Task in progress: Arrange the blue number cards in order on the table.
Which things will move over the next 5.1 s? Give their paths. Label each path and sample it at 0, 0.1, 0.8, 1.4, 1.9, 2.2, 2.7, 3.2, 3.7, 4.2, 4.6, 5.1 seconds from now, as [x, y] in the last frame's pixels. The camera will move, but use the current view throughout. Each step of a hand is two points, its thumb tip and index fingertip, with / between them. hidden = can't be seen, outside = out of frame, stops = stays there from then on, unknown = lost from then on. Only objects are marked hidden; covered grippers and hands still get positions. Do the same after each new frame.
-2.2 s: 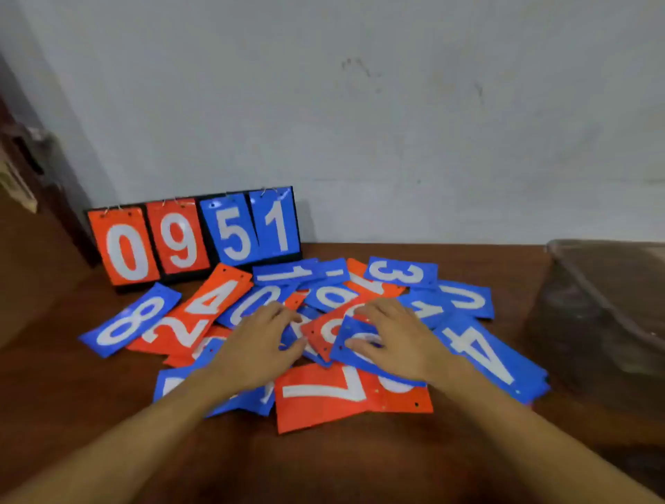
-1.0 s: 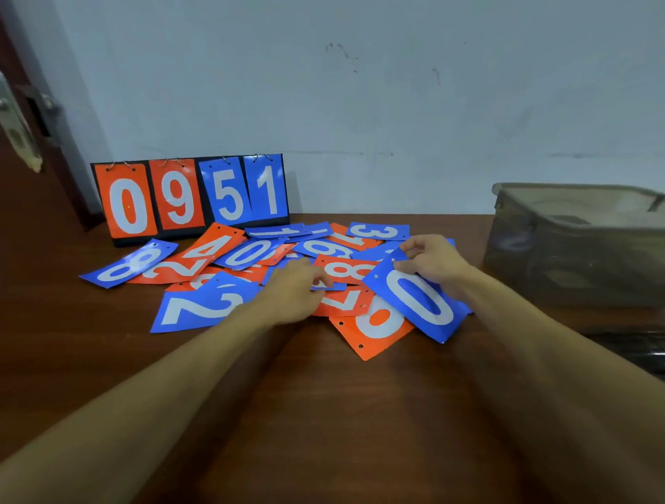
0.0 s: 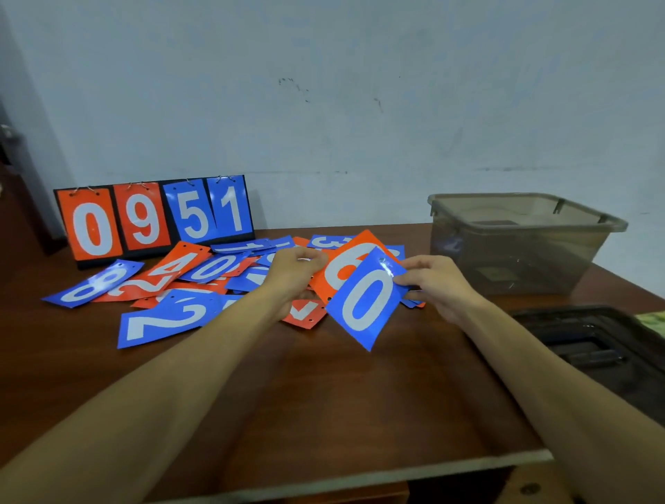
blue 0 card: [367, 298] [352, 302] [176, 345] outside outside stops
red 9 card: [348, 265] [358, 256] [269, 287] [86, 331] [67, 315] [226, 308] [422, 329] [434, 318] stops
blue 4 card: [395, 279] [395, 279] [395, 279] [395, 279] [395, 279] [395, 279] [395, 279] [379, 277] [377, 253] [322, 266] [299, 276] [284, 317]
red 4 card: hidden hidden hidden hidden hidden hidden [363, 285] [363, 285] [333, 276] [299, 266] [269, 258] [233, 289]
left hand: [328, 254]/[325, 257] [336, 262]/[326, 256] [180, 325]/[181, 300] outside outside [196, 340]/[197, 319] [344, 323]/[345, 310] [320, 306]/[326, 294] [315, 296]/[321, 285] [299, 253]/[301, 268] [280, 289]/[266, 268] [233, 288]/[231, 282]
right hand: [394, 280]/[397, 271] [378, 285]/[386, 271] [279, 282]/[280, 272] [75, 338]/[74, 325] [66, 325]/[67, 320] [234, 291]/[243, 271] [431, 305]/[428, 288] [367, 286]/[387, 267] [366, 266]/[366, 265] [340, 265]/[321, 267] [341, 290]/[308, 277] [288, 285]/[294, 268]

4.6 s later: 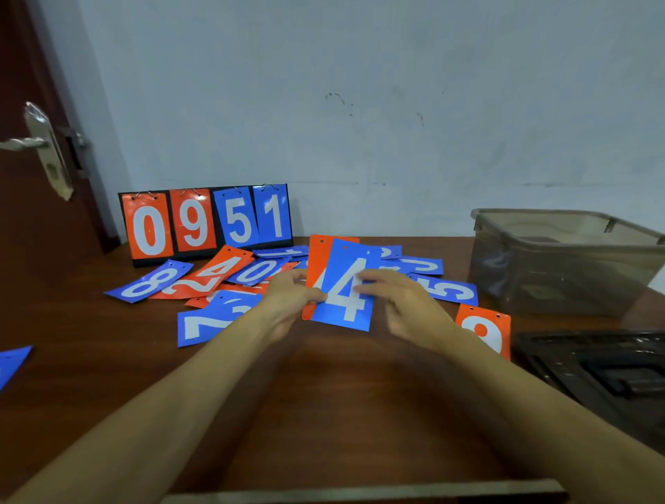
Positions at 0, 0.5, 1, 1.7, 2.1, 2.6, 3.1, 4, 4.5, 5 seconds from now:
blue 4 card: [346, 285] [328, 324] [290, 405] [306, 429] [284, 427] [260, 427] stops
red 4 card: [319, 265] [282, 294] [206, 301] [300, 323] [304, 337] [285, 330] [280, 330] stops
blue 2 card: [211, 322] [211, 322] [211, 322] [211, 322] [211, 322] [217, 312] [229, 301] [247, 296] [264, 277] [228, 275]
blue 2 card: [270, 309] [270, 309] [270, 309] [270, 309] [270, 309] [270, 309] [270, 309] [276, 307] [303, 267] [330, 262]
left hand: [329, 296]/[313, 275] [286, 293]/[282, 286] [210, 304]/[205, 291] [297, 317]/[293, 316] [263, 419]/[284, 385] [226, 325]/[238, 311] [241, 314]/[240, 295] [224, 313]/[219, 295] [265, 278]/[265, 274] [227, 274]/[229, 269]
right hand: [389, 300]/[356, 285] [336, 293]/[342, 276] [277, 374]/[282, 351] [307, 302]/[312, 271] [313, 316]/[322, 290] [293, 314]/[303, 293] [289, 308]/[299, 292] [264, 284]/[274, 268] [287, 244]/[293, 236] [348, 281]/[357, 261]

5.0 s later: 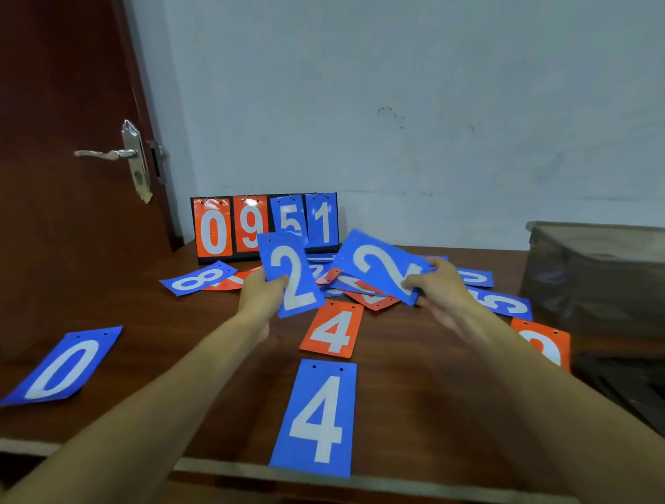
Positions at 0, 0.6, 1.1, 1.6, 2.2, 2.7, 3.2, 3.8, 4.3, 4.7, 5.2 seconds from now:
blue 2 card: [288, 274] [286, 255] hidden hidden hidden hidden hidden hidden hidden hidden hidden
blue 2 card: [382, 267] [321, 281] [278, 305] [205, 364] [204, 389] stops
blue 0 card: [304, 274] [304, 274] [304, 274] [304, 274] [304, 274] [304, 274] [303, 282] [297, 268] [314, 259] [297, 285] [203, 296]
red 0 card: hidden hidden hidden [251, 295] [251, 295] [286, 296] [291, 300] [278, 296] [287, 281] [240, 272] [128, 285]
left hand: [288, 273]/[289, 269] [315, 278]/[311, 266] [275, 287]/[274, 282] [190, 361]/[188, 340] [224, 314]/[229, 310] [279, 291]/[263, 272] [288, 280]/[265, 273] [277, 248]/[279, 247] [289, 262]/[282, 258] [231, 275]/[238, 266] [114, 298]/[113, 280]
right hand: [400, 286]/[409, 267] [334, 296]/[348, 298] [299, 279]/[303, 263] [231, 332]/[235, 321] [270, 304]/[280, 299] [289, 296]/[299, 280] [304, 295]/[298, 290] [307, 264]/[315, 252] [329, 255]/[334, 245] [308, 261]/[310, 255] [221, 274]/[218, 268]

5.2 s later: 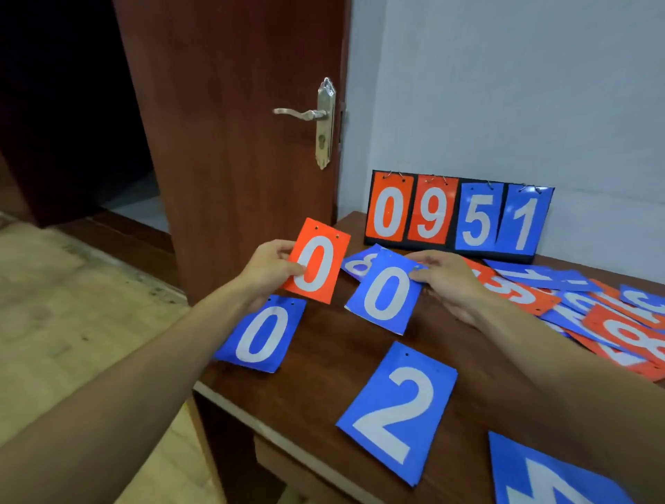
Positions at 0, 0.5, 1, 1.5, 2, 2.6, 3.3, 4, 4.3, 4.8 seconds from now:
blue 0 card: [387, 291] [325, 274] [262, 317] [259, 329] [259, 335] [258, 319] stops
red 0 card: [316, 261] [264, 266] [253, 248] [294, 273] [305, 277] [298, 279] stops
blue 8 card: [361, 264] [361, 264] [361, 264] [361, 264] [361, 264] [386, 267] [441, 297] [591, 333] [662, 346] outside
red 2 card: [411, 271] [411, 271] [411, 271] [411, 271] [411, 271] hidden hidden outside outside outside
left hand: [305, 273]/[302, 252] [259, 268]/[251, 253] [248, 253]/[236, 242] [279, 280]/[277, 274] [288, 326]/[281, 295] [349, 278]/[354, 272] [429, 284]/[426, 274] [567, 306]/[547, 293] [625, 311]/[603, 296] outside
right hand: [410, 271]/[404, 262] [345, 261]/[342, 254] [285, 291]/[292, 283] [312, 253]/[317, 244] [325, 255]/[340, 247] [395, 284]/[389, 275] [490, 317]/[464, 280] outside outside outside

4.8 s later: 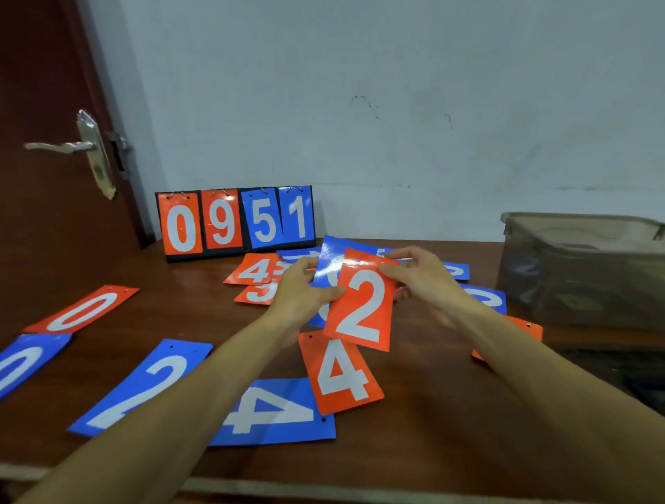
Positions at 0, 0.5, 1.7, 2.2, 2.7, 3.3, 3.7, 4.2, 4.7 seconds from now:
blue 4 card: [270, 412] [270, 412] [270, 412] [270, 412] [270, 412] [270, 412] [307, 430] [343, 435] [330, 410]
red 4 card: [340, 372] [340, 372] [340, 372] [340, 372] [344, 365] [364, 340] [354, 346] [354, 346] [352, 338]
blue 8 card: [330, 268] [156, 301] [162, 316] [372, 318] [430, 325] [435, 369] [460, 405] [462, 414] [462, 414]
red 2 card: [362, 299] [269, 304] hidden [202, 306] stops
left hand: [346, 285]/[329, 263] [180, 285]/[180, 281] [168, 300]/[168, 294] [336, 322]/[346, 316] [368, 351]/[382, 329] [343, 365]/[363, 361] [347, 410]/[358, 388] [361, 372]/[360, 354] [360, 363]/[356, 340]
right hand: [379, 267]/[384, 259] [291, 277]/[294, 273] [191, 285]/[197, 274] [379, 292]/[379, 275] [428, 304]/[429, 288] [424, 349]/[422, 330] [445, 384]/[444, 357] [427, 351]/[433, 342] [362, 340]/[360, 325]

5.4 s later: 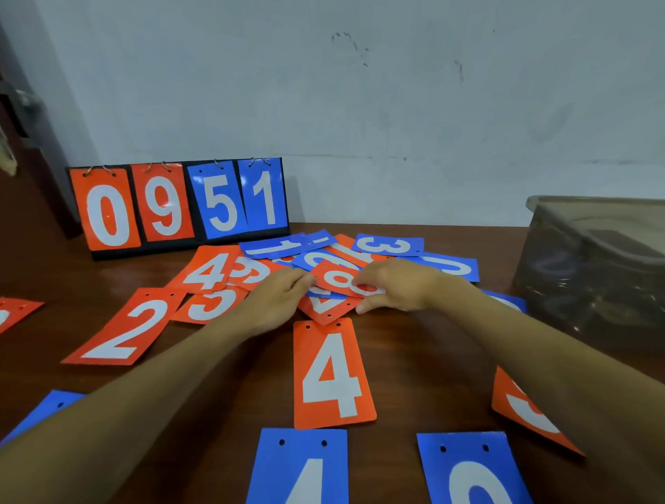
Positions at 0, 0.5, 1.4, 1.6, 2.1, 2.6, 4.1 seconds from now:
red 4 card: [331, 373] [331, 373] [331, 373] [331, 373] [331, 373] hidden [315, 358]
red 8 card: [343, 280] [357, 242] [373, 287] [362, 283] [327, 288] [281, 352] [229, 399]
blue 5 card: [505, 301] [505, 301] [456, 299] [462, 250] [379, 274] [337, 378] outside
left hand: [312, 274]/[318, 278] [302, 250]/[305, 261] [359, 262]/[343, 250] [345, 265]/[335, 256] [310, 267]/[322, 261] [306, 349]/[286, 319] [236, 380]/[234, 352]
right hand: [354, 303]/[353, 281] [380, 243]/[371, 233] [454, 288]/[456, 272] [480, 239]/[477, 233] [398, 282]/[406, 248] [369, 325]/[372, 305] [310, 380]/[299, 355]

